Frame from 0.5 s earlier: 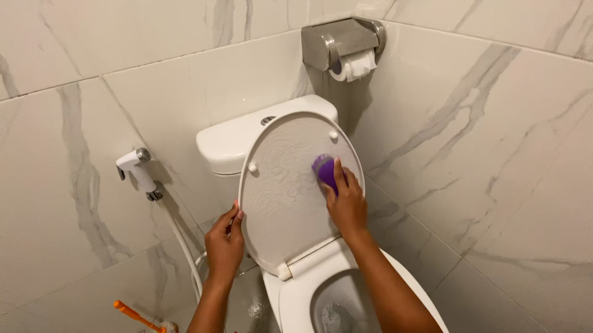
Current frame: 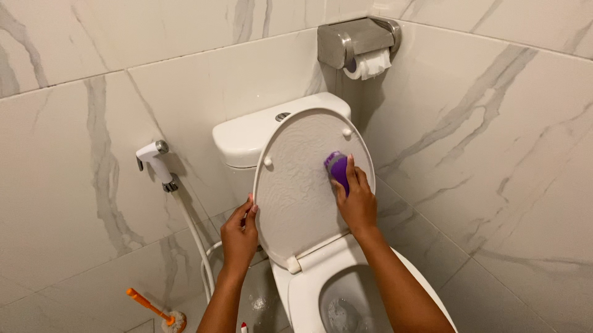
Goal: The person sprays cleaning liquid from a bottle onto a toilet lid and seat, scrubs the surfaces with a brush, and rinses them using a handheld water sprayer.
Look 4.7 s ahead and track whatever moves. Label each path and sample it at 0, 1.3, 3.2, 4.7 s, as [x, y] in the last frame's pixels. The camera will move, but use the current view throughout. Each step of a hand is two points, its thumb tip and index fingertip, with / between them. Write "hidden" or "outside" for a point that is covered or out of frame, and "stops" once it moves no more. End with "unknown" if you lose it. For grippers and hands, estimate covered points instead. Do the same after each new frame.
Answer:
purple scrub brush: [338, 170] [300, 213] outside outside
spray bottle with white head and red nozzle: [244, 329] [244, 329] outside outside
left hand: [254, 207]/[254, 198] [251, 214]/[249, 203] [250, 329]/outside outside
right hand: [335, 180]/[354, 154] [298, 228]/[313, 195] outside outside

